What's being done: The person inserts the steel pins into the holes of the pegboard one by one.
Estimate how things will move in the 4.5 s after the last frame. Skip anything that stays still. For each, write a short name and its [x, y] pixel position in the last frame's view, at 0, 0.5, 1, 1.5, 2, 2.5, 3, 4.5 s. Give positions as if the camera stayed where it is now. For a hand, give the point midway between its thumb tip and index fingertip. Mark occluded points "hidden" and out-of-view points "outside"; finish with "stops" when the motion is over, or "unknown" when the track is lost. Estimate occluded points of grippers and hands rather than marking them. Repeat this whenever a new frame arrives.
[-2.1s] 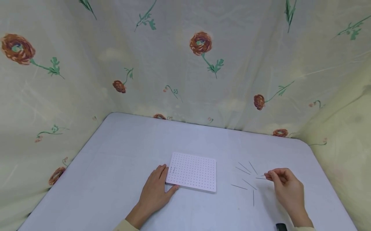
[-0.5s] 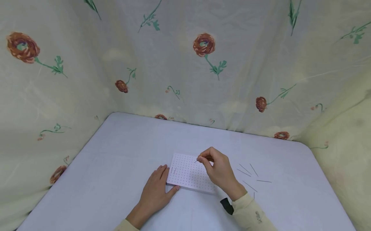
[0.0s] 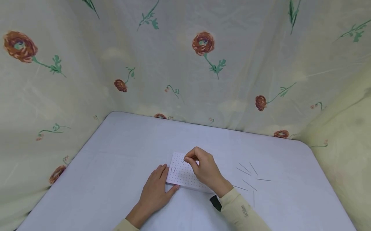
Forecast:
thin steel pin: [185, 161] [179, 166] [177, 169] stops
right hand: [189, 156] [184, 160] [182, 164] [181, 165] [181, 165] [181, 167] [182, 168] [222, 168]

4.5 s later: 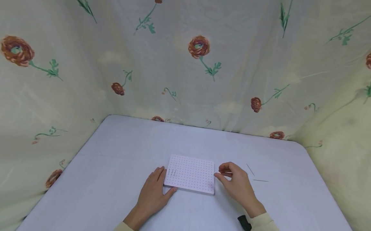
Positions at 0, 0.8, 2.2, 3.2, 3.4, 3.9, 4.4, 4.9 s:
right hand: [219, 168] [246, 179] [250, 197] [252, 198] stops

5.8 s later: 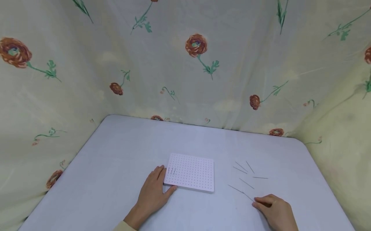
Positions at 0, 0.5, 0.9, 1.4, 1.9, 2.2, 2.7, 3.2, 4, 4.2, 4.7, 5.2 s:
thin steel pin: [248, 197] [247, 198] [255, 192] [256, 190] [259, 191] [260, 192] [260, 190] [252, 180] [228, 170] [218, 166] [198, 163] [186, 162]
right hand: [253, 197] [253, 198] [259, 191] [261, 186] [264, 187] [267, 185] [269, 181] [259, 171] [234, 162] [224, 160] [204, 157] [192, 158]

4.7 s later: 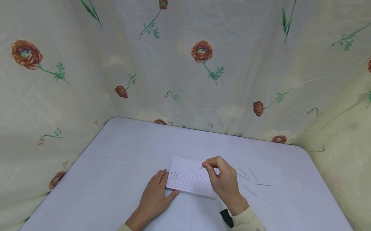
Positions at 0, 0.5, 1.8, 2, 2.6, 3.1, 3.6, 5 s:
thin steel pin: [202, 167] [189, 166] [178, 174] stops
right hand: [207, 162] [195, 162] [183, 169] [183, 170] [183, 171] [182, 171] [190, 166] [239, 178]

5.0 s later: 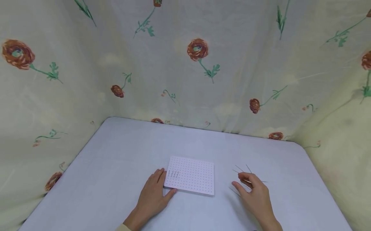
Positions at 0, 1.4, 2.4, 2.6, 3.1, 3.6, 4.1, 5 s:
right hand: [236, 175] [239, 186] [238, 189] [239, 189] [239, 191] [241, 190] [243, 183] [243, 184]

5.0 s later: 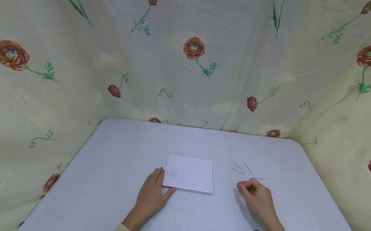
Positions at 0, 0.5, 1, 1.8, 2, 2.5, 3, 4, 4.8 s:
thin steel pin: [235, 184] [237, 185] [239, 184] [228, 184] [225, 182] [214, 176] [203, 173] [187, 170] [179, 171]
right hand: [241, 181] [244, 178] [245, 177] [234, 176] [231, 174] [220, 168] [209, 166] [192, 164] [184, 166]

